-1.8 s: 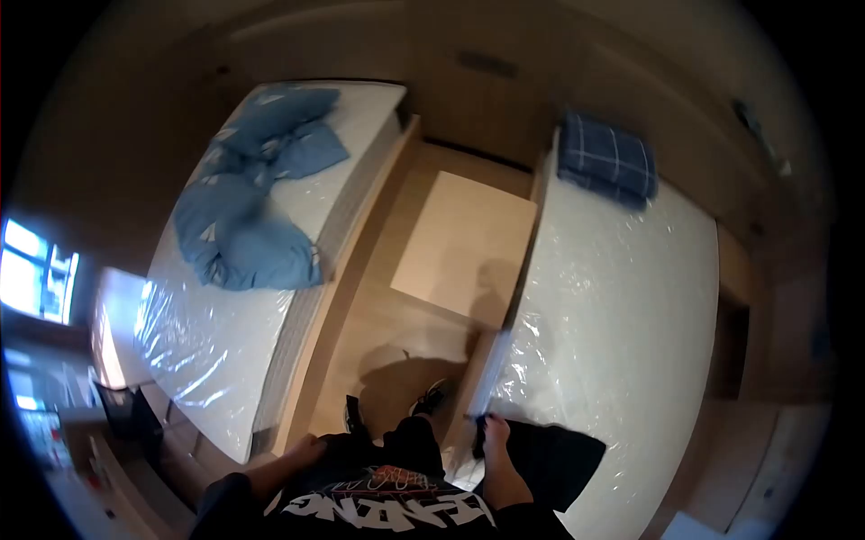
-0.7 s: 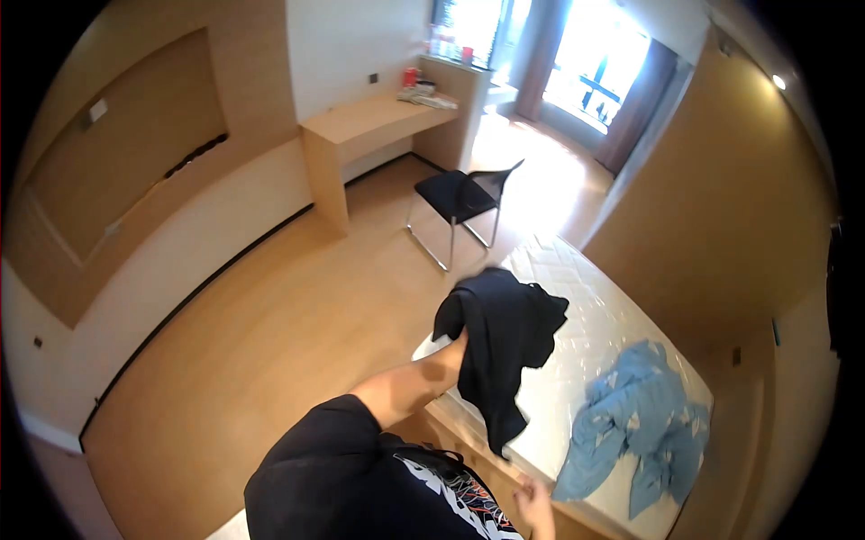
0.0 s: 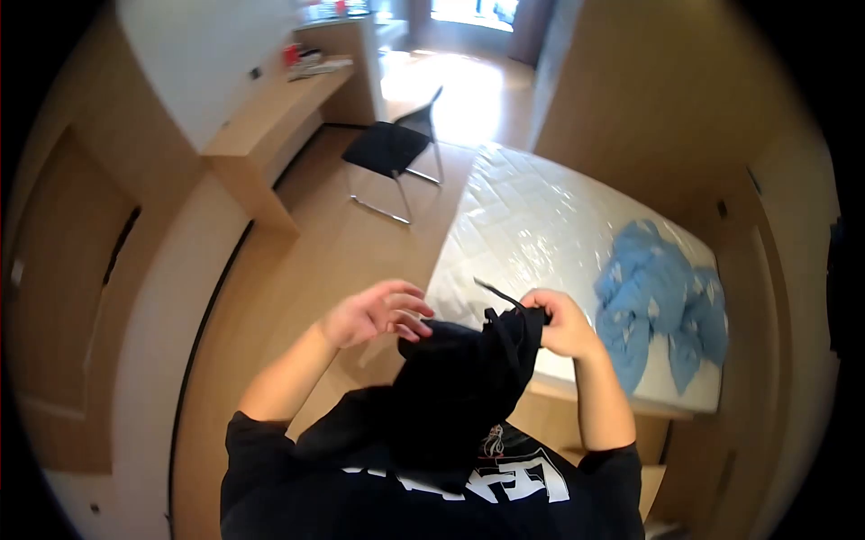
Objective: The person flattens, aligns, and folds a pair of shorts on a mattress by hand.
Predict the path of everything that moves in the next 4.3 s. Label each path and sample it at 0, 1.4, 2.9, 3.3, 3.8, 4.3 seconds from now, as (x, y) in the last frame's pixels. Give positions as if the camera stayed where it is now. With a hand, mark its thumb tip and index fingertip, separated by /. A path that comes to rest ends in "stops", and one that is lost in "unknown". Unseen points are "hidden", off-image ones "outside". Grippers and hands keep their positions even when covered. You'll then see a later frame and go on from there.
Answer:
black shorts: (466, 378) (707, 464) hidden hidden hidden outside
left hand: (379, 335)/(426, 300) (709, 417)/(712, 418) unknown
right hand: (520, 330)/(518, 319) (694, 536)/(702, 529) unknown

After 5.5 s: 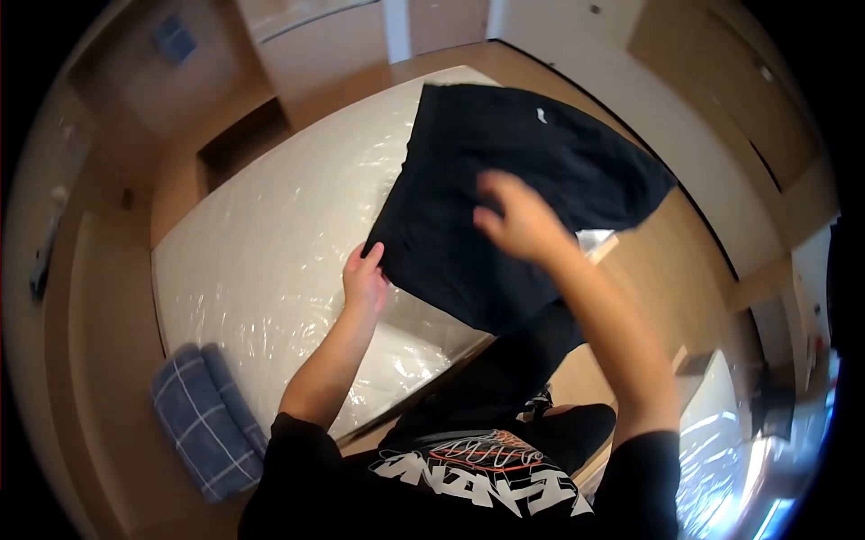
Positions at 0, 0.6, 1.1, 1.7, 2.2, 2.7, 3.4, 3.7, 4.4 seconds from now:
black shorts: (480, 189) (423, 260) (439, 236) (557, 275) (593, 279) (573, 263) (590, 267) (551, 245) (702, 264)
left hand: (379, 244)/(381, 236) (353, 330)/(353, 331) (370, 223)/(372, 222) (496, 204)/(514, 198) (521, 187)/(536, 179) (492, 192)/(503, 185) (530, 169)/(557, 176) (518, 143)/(535, 134) (583, 135)/(585, 119)
right hand: (479, 218)/(484, 184) (554, 284)/(554, 277) (550, 279)/(550, 279) (598, 286)/(599, 276) (634, 336)/(635, 332) (615, 270)/(619, 264) (604, 274)/(611, 245) (599, 263)/(598, 247) (795, 255)/(803, 268)

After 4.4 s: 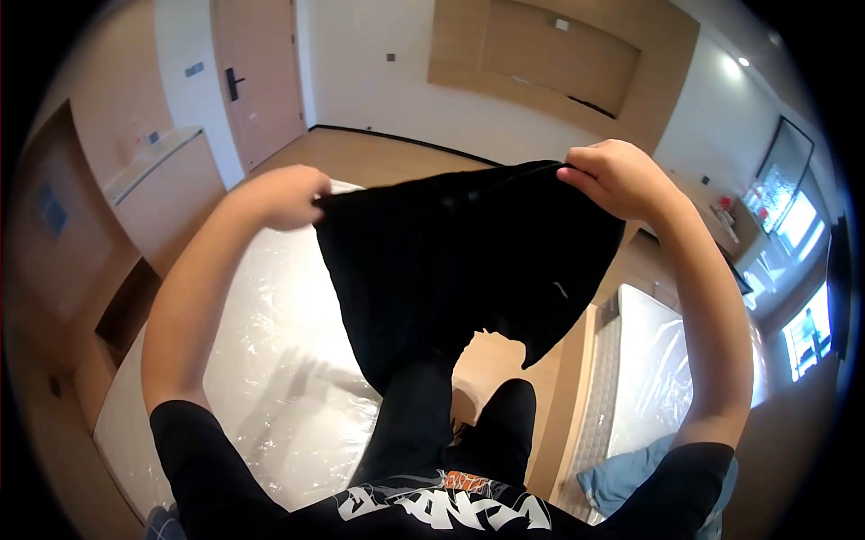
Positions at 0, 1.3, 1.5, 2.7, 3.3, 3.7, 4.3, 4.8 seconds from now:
black shorts: (459, 256) (582, 358) (565, 349) (567, 333) (577, 343) (565, 348) (538, 361) (544, 363)
left hand: (317, 220)/(318, 204) (517, 300)/(514, 298) (523, 295)/(522, 287) (540, 325)/(536, 327) (570, 362)/(565, 346) (543, 361)/(543, 341) (511, 347)/(523, 337) (508, 344)/(523, 339)
right hand: (562, 173)/(588, 175) (648, 362)/(659, 360) (632, 363)/(638, 362) (585, 345)/(596, 342) (572, 360)/(583, 352) (557, 377)/(553, 351) (562, 385)/(565, 373) (570, 372)/(575, 372)

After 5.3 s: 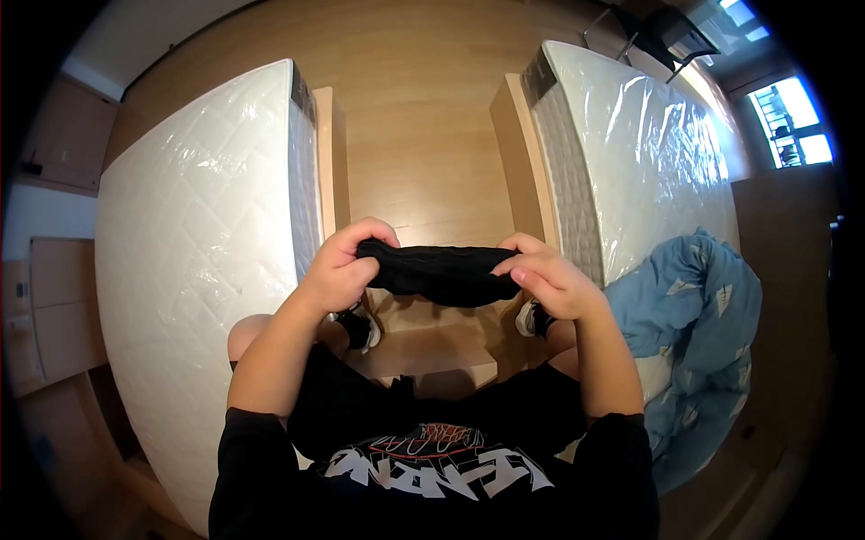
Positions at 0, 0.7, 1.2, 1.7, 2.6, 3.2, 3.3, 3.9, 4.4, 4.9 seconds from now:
black shorts: (443, 274) (446, 272) (329, 316) (179, 318) (246, 315) (240, 333) (221, 344) (209, 355) (212, 364) (208, 379)
left hand: (368, 267)/(392, 249) (386, 257)/(402, 238) (275, 343)/(283, 285) (151, 370)/(152, 358) (199, 392)/(206, 395) (199, 407)/(197, 404) (202, 424)/(200, 422) (263, 440)/(248, 434) (252, 442)/(243, 439) (234, 425)/(219, 429)
right hand: (514, 275)/(503, 279) (512, 248)/(525, 236) (280, 254)/(269, 200) (127, 319)/(110, 305) (305, 234)/(307, 241) (300, 247)/(303, 251) (249, 240)/(255, 231) (214, 271)/(224, 275) (219, 283)/(223, 286) (185, 291)/(180, 279)

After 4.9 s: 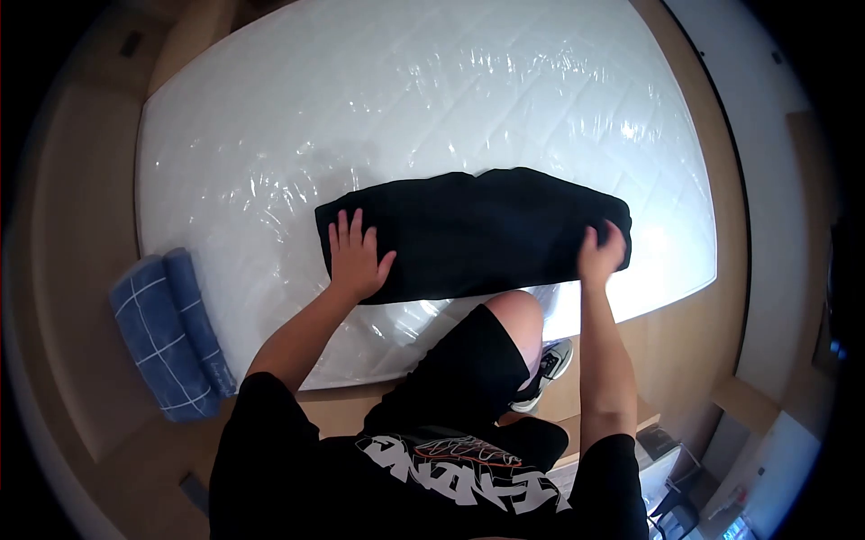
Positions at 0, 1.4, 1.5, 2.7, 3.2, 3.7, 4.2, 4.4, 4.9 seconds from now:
black shorts: (470, 235) (497, 235) (500, 236) (512, 249) (505, 252) (522, 254) (527, 253) (538, 256) (532, 250)
left hand: (392, 255)/(372, 222) (395, 203)/(401, 195) (399, 203)/(407, 194) (534, 209)/(552, 202) (522, 230)/(529, 223) (528, 250)/(506, 235) (523, 198)/(527, 189) (528, 202)/(527, 192) (524, 191)/(526, 178)
right hand: (593, 229)/(605, 223) (617, 242)/(620, 242) (617, 236)/(614, 237) (628, 265)/(631, 259) (610, 281)/(611, 268) (613, 241)/(616, 232) (616, 291)/(617, 290) (631, 269)/(629, 268) (635, 228)/(636, 223)

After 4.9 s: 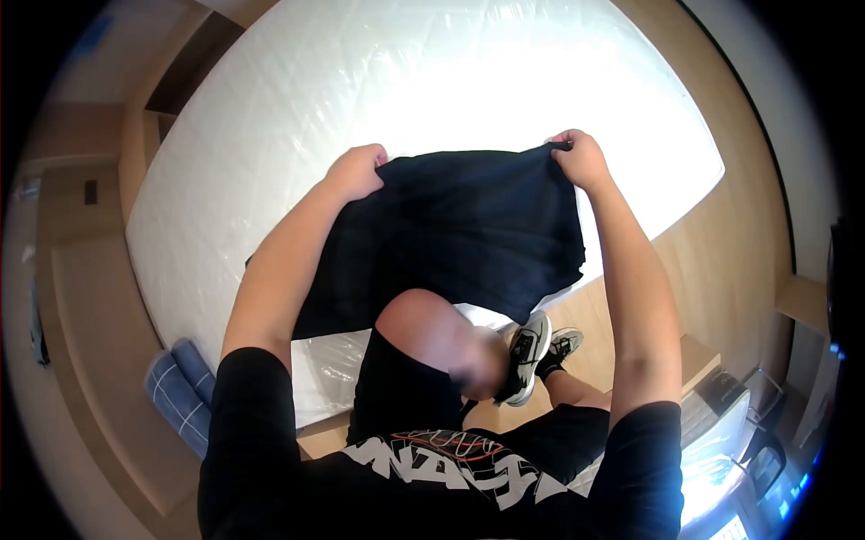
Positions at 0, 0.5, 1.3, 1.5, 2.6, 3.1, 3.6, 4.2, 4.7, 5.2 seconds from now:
black shorts: (419, 240) (437, 229) (462, 223) (449, 227) (352, 245) (364, 241) (416, 248) (449, 229) (485, 222) (510, 219)
left hand: (382, 183)/(382, 167) (378, 168)/(376, 162) (422, 152)/(413, 155) (391, 133)/(383, 133) (276, 265)/(250, 259) (277, 262)/(252, 258) (305, 314)/(273, 293) (440, 177)/(443, 159) (537, 173)/(526, 151) (552, 153)/(556, 142)
right hand: (555, 151)/(557, 144) (579, 171)/(590, 170) (584, 238)/(589, 248) (584, 237)/(595, 251) (383, 143)/(394, 144) (464, 300)/(464, 267) (584, 159)/(594, 156) (573, 248)/(581, 253) (567, 250)/(566, 244) (577, 245)/(585, 237)

